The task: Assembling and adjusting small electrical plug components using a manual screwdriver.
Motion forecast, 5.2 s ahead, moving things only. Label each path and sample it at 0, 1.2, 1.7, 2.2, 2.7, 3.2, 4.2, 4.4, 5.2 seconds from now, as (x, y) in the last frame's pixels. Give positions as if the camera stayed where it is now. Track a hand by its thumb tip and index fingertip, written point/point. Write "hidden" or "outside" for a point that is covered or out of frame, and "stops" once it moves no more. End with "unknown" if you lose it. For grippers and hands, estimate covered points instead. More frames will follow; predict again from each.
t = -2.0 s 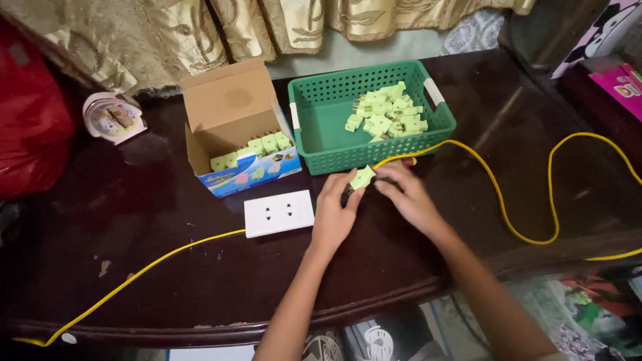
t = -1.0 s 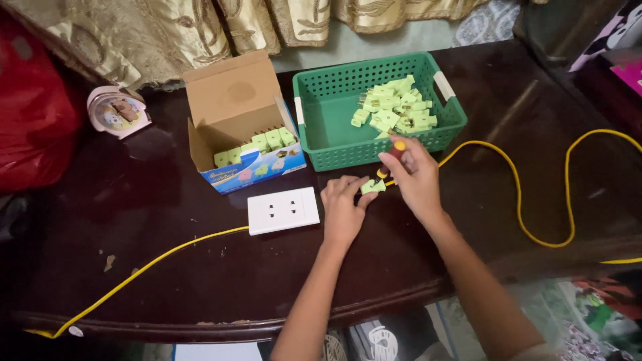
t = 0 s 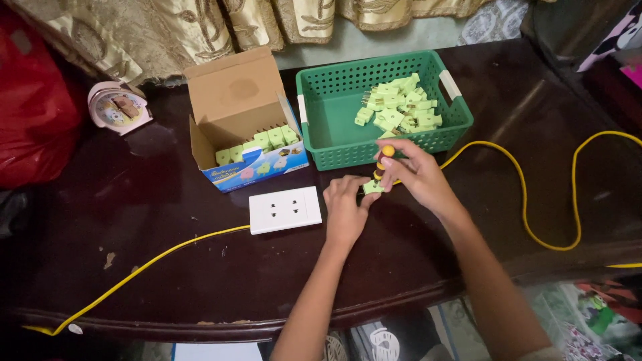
right hand: (384, 161)/(377, 140) (391, 150)/(390, 147) (404, 147)/(384, 139) (407, 145)/(390, 147) (410, 147)/(396, 145) (410, 144)/(388, 141) (414, 142)/(387, 137) (402, 150)/(396, 151) (393, 155)/(388, 154)

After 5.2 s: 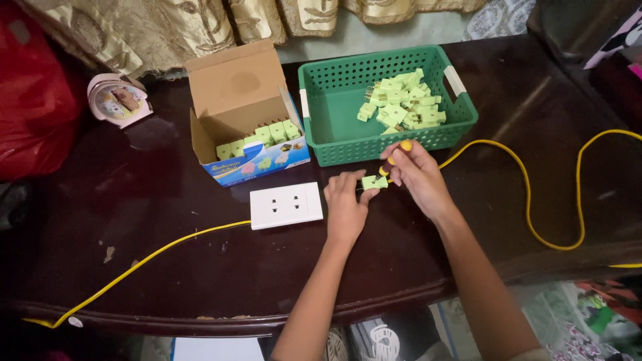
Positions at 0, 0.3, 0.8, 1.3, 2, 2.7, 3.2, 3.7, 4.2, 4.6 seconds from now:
maroon and yellow screwdriver: (391, 161) (391, 161) (396, 154) (408, 149) (401, 156) (407, 162) stops
light green plug cover half: (374, 182) (373, 180) (373, 181) (371, 183) (374, 197) (372, 197) (374, 195) (363, 182) (370, 184) (373, 190)
light green plug base half: (374, 185) (374, 183) (373, 184) (371, 187) (375, 201) (373, 201) (375, 199) (374, 206) stops
left hand: (377, 191)/(365, 172) (377, 190)/(364, 171) (376, 190)/(364, 172) (370, 192)/(365, 178) (391, 207)/(377, 185) (380, 210)/(367, 194) (384, 207)/(370, 193) (371, 185)/(360, 175) (364, 184)/(362, 174) (370, 190)/(365, 188)
right hand: (396, 151)/(391, 149) (394, 153)/(389, 145) (404, 145)/(395, 140) (425, 135)/(413, 133) (411, 139)/(401, 142) (407, 155)/(426, 147) (392, 195)/(388, 192) (393, 202)/(388, 198) (386, 201)/(388, 200) (385, 200)/(387, 202)

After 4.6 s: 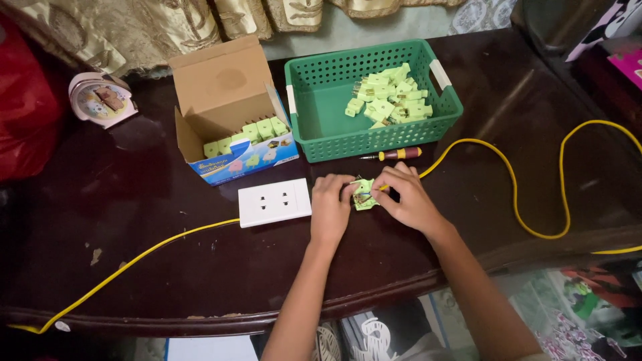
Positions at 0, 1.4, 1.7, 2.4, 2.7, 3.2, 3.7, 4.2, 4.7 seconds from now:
maroon and yellow screwdriver: (395, 154) (395, 154) (395, 154) (395, 154) (395, 154) (386, 153) (385, 155) (386, 163) (376, 180)
small brass plug prong: hidden (368, 187) (368, 187) (364, 184) (361, 181) (344, 163) (346, 165) (341, 164) (347, 166)
left hand: (359, 185)/(354, 183) (351, 186)/(353, 188) (329, 185)/(332, 187) (359, 186)/(357, 186) (356, 183)/(357, 184) (339, 173)/(340, 165) (341, 173)/(337, 159) (338, 173)/(335, 161) (343, 172)/(341, 162)
right hand: (373, 194)/(375, 196) (379, 184)/(377, 184) (384, 179)/(382, 176) (381, 179)/(380, 178) (378, 177)/(378, 174) (387, 155)/(391, 154) (389, 161)/(396, 152) (385, 169)/(385, 159) (368, 187)/(372, 178)

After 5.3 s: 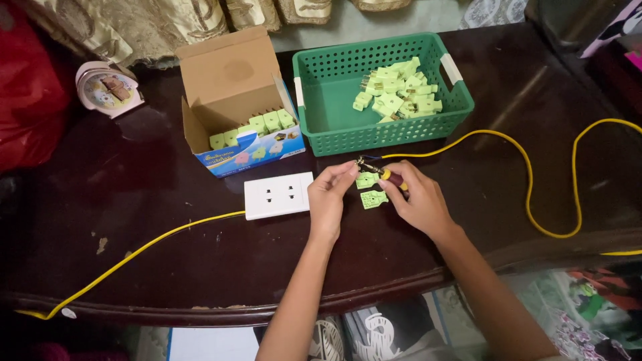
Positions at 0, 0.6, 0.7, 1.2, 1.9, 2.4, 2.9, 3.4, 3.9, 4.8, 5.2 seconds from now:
small brass plug prong: (358, 163) (359, 164) (359, 164) (357, 173) (353, 181) stops
left hand: (357, 170)/(354, 161) (356, 171)/(354, 162) (357, 171)/(356, 163) (365, 179)/(361, 169) (363, 184)/(364, 174) stops

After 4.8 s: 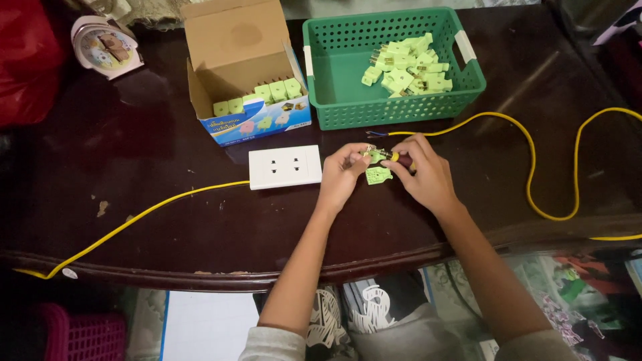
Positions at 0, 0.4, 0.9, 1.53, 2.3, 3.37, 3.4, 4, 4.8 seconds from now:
small brass plug prong: (358, 156) (358, 157) (359, 157) (358, 158) (359, 157) (361, 156) (361, 156) (366, 145) (368, 173)
left hand: (370, 160)/(372, 148) (369, 160)/(371, 147) (371, 158)/(374, 146) (370, 160)/(372, 147) (371, 161)/(373, 148) (371, 160)/(373, 148) (371, 160)/(373, 148) (371, 152)/(371, 142) (360, 174)/(370, 174)
right hand: (384, 163)/(394, 152) (390, 153)/(389, 147) (385, 164)/(395, 154) (384, 165)/(395, 150) (385, 165)/(397, 152) (390, 157)/(392, 157) (390, 157)/(391, 157) (394, 152)/(400, 149) (397, 148)/(402, 147)

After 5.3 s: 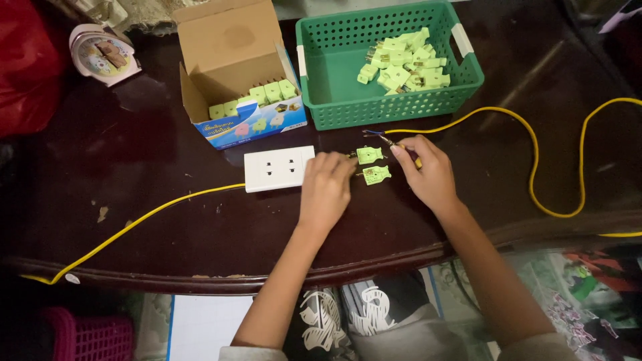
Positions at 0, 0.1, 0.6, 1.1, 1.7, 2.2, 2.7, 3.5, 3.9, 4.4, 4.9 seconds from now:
maroon and yellow screwdriver: (401, 150) (402, 150) (397, 155) (393, 156) (390, 155) (391, 156) stops
left hand: (351, 169)/(356, 166) (343, 162)/(345, 156) (341, 155)/(347, 149) (358, 155)/(362, 145) (357, 160)/(362, 150) stops
right hand: (393, 149)/(400, 147) (393, 149)/(398, 147) (385, 159)/(393, 147) (383, 161)/(385, 148) (384, 160)/(382, 148) (383, 161)/(386, 154) (381, 168)/(392, 154) (382, 164)/(389, 156) (377, 169)/(388, 151) (383, 159)/(385, 152) (383, 163)/(388, 155)

